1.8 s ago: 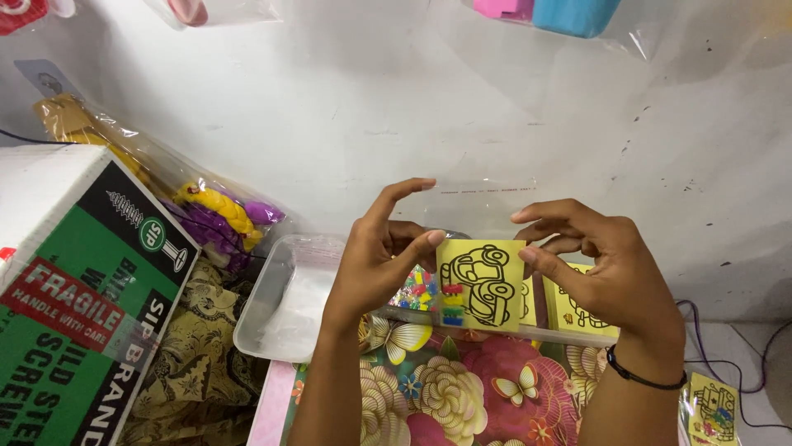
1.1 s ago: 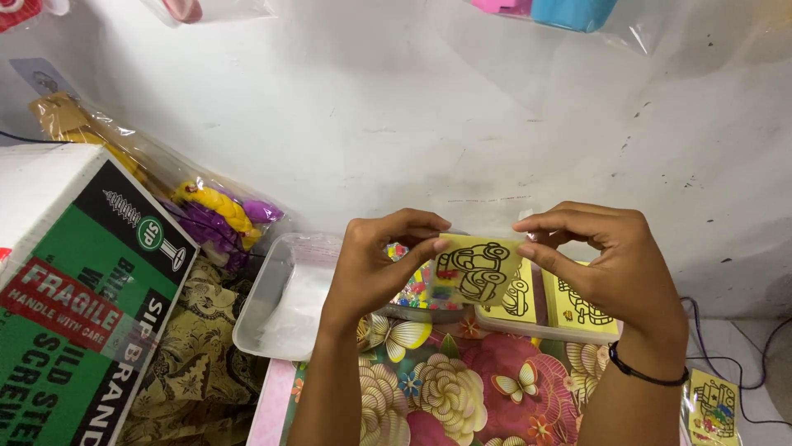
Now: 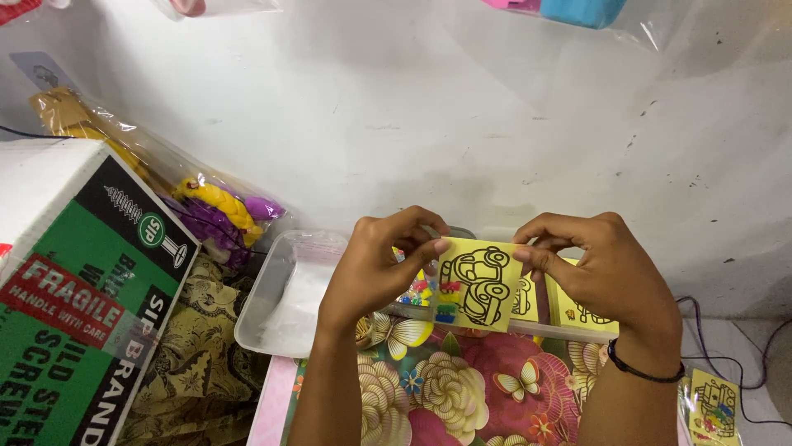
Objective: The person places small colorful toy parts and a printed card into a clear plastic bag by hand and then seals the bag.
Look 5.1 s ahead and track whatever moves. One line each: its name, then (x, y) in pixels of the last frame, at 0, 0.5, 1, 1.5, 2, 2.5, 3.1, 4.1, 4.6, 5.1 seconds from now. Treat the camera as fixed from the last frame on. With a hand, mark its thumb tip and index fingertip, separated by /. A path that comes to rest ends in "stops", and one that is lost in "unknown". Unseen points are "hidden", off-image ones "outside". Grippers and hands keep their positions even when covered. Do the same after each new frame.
clear bag packed with yellow car card and colorful parts: (478, 284) (484, 305) (478, 311) (476, 326) (483, 344) (477, 339) (483, 292) (526, 277) (623, 300) (752, 360)
left hand: (447, 251)/(445, 238) (454, 265)/(441, 273) (451, 277)/(448, 274) (453, 295)/(442, 291) (463, 316)/(456, 308) (455, 306)/(458, 299) (453, 271)/(448, 260) (462, 289)/(437, 296) (479, 310)/(447, 308) (473, 307)/(458, 300)
right hand: (518, 256)/(517, 251) (518, 265)/(511, 264) (502, 277)/(504, 276) (496, 290)/(488, 282) (506, 303)/(495, 298) (501, 298)/(493, 292) (505, 277)/(501, 256) (544, 260)/(539, 248) (658, 300)/(648, 274) outside/(780, 337)

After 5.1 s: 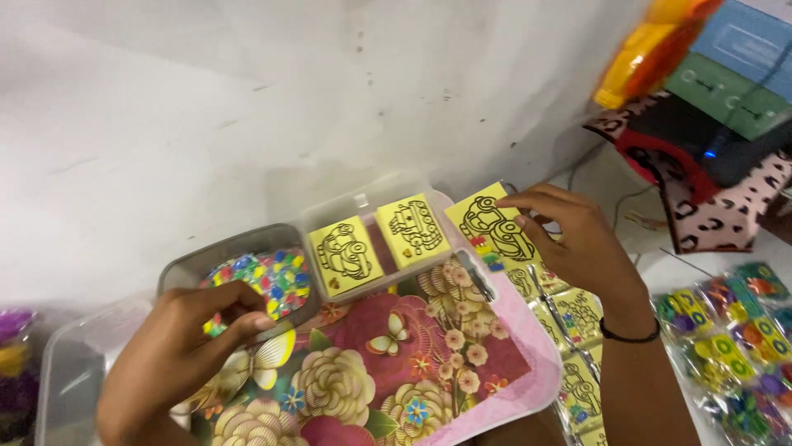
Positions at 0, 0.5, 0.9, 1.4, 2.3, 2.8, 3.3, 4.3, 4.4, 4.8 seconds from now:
clear bag packed with yellow car card and colorful parts: (495, 230) (559, 265) (570, 301) (562, 304) hidden hidden hidden hidden hidden hidden
left hand: (272, 321)/(263, 321) (263, 323)/(249, 334) (247, 329)/(237, 339) (252, 326)/(240, 336) (239, 331)/(227, 336) (260, 324)/(246, 321) (265, 341)/(250, 345) (161, 344)/(162, 355) (125, 357)/(122, 373) (110, 384)/(104, 389)
right hand: (521, 224)/(501, 204) (585, 263)/(568, 253) (596, 310)/(583, 293) (564, 319)/(566, 298) (527, 279)/(519, 265) (531, 203)/(527, 192) (348, 360)/(368, 353) (319, 322)/(315, 308) (309, 325)/(316, 305) (336, 301)/(334, 292)

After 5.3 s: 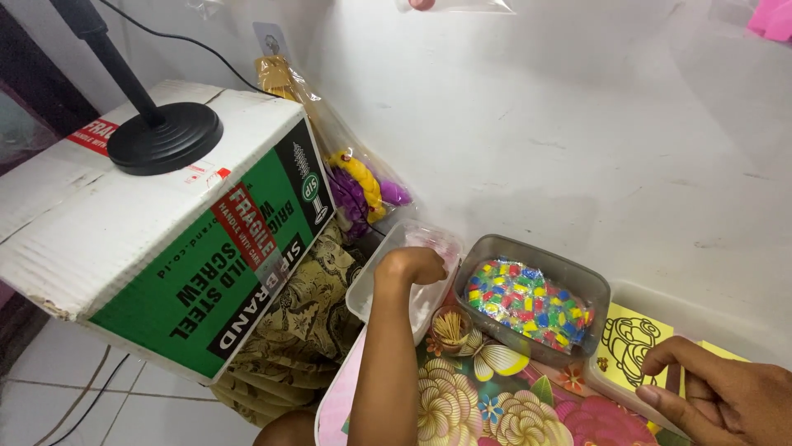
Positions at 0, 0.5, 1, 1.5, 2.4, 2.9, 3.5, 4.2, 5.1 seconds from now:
clear plastic bag: hidden hidden hidden (442, 253) (634, 394) (647, 411) (656, 376) (656, 390) (654, 364)
left hand: (437, 273)/(435, 271) (441, 272)/(432, 272) (434, 282)/(435, 279) (431, 258)/(432, 260) (603, 383)/(595, 388) (628, 318)/(638, 304) (624, 356)/(610, 355) (629, 365)/(611, 351) (636, 338)/(623, 337)
right hand: (654, 392)/(653, 375) (659, 397)/(652, 371) (660, 397)/(653, 370) (662, 399)/(652, 368) (671, 420)/(632, 372) (699, 416)/(692, 392) (724, 416)/(696, 378) (686, 396)/(697, 377) (712, 367)/(703, 359)

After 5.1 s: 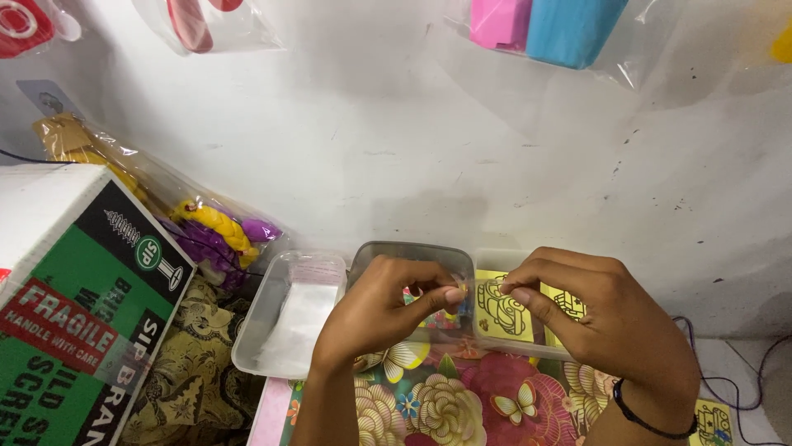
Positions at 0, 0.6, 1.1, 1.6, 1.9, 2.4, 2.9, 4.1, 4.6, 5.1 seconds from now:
clear plastic bag: (480, 315) (481, 316) (476, 317) (485, 317) (486, 316) (486, 314) (480, 323) (466, 303) (463, 312) (458, 315)
yellow card with beetle car drawing: (502, 306) (502, 306) (502, 306) (502, 306) (502, 306) (502, 306) (502, 306) (502, 306) (502, 306) (518, 303)
left hand: (462, 299)/(457, 300) (469, 307)/(459, 303) (468, 289)/(463, 301) (474, 330)/(475, 293) (478, 333)/(474, 286) (476, 332)/(478, 283) (474, 333)/(480, 298) (446, 311)/(453, 280) (448, 317)/(455, 291) (444, 317)/(454, 289)
right hand: (517, 301)/(510, 296) (514, 291)/(514, 294) (499, 333)/(486, 333) (521, 298)/(484, 319) (525, 296)/(476, 302) (522, 293)/(489, 302) (515, 306)/(500, 361) (554, 279)/(549, 287) (521, 288)/(524, 292) (527, 290)/(530, 275)

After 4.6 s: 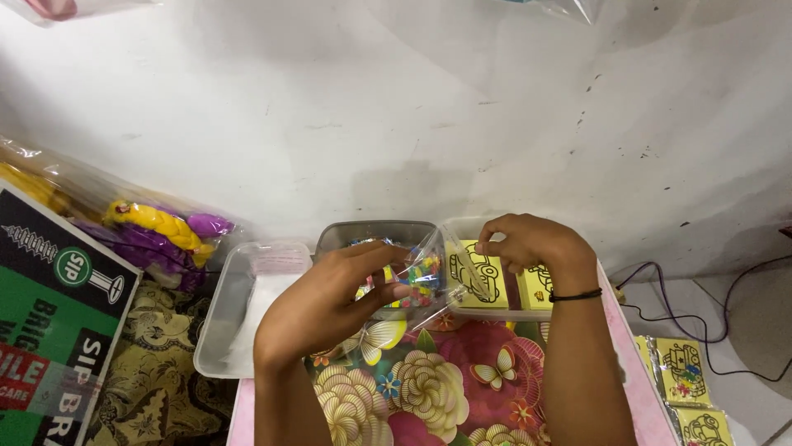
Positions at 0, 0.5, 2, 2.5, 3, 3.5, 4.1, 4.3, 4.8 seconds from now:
clear plastic bag: (418, 287) (414, 290) (394, 264) (393, 255) (391, 258) (398, 269) (405, 270) (418, 268) (430, 262)
yellow card with beetle car drawing: (478, 274) (475, 272) (452, 190) (422, 208) (409, 218) (391, 238) (380, 265) (359, 280) hidden
left hand: (403, 294)/(409, 266) (400, 295)/(408, 264) (383, 275)/(384, 237) (382, 266)/(374, 224) (384, 267)/(379, 226) (392, 281)/(387, 233) (397, 292)/(397, 237) (409, 300)/(403, 235) (392, 278)/(389, 269)
right hand: (484, 253)/(488, 256) (490, 254)/(492, 238) (567, 199)/(584, 160) (550, 213)/(559, 139) (546, 215)/(545, 153) (535, 224)/(522, 179) (527, 240)/(512, 200) (514, 248)/(501, 209) (503, 243)/(487, 191)

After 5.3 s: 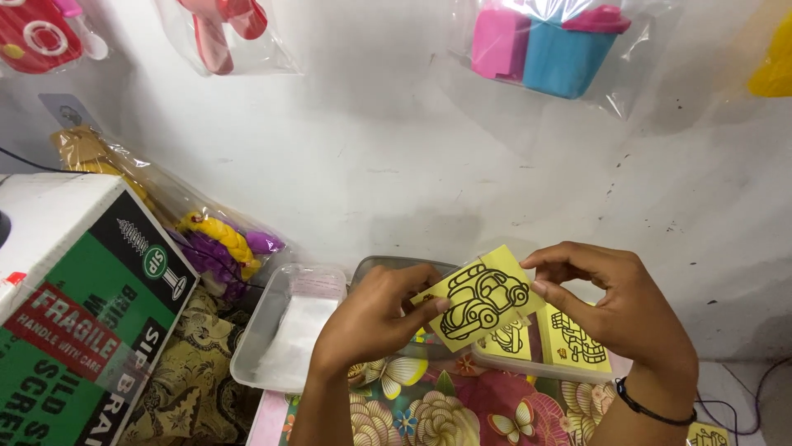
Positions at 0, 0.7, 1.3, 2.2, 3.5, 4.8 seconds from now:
clear plastic bag: (476, 301) (474, 308) (469, 315) (466, 331) (418, 269) (421, 279)
yellow card with beetle car drawing: (480, 299) (469, 312) (465, 322) (462, 342) (407, 282) (408, 295)
left hand: (445, 306)/(438, 302) (449, 310)/(445, 299) (461, 309)/(452, 297) (467, 311)/(459, 295) (397, 282)/(391, 252) (398, 293)/(405, 261)
right hand: (538, 293)/(526, 268) (521, 307)/(512, 284) (512, 312)/(497, 293) (514, 328)/(489, 311) (509, 299)/(494, 286) (444, 311)/(434, 301)

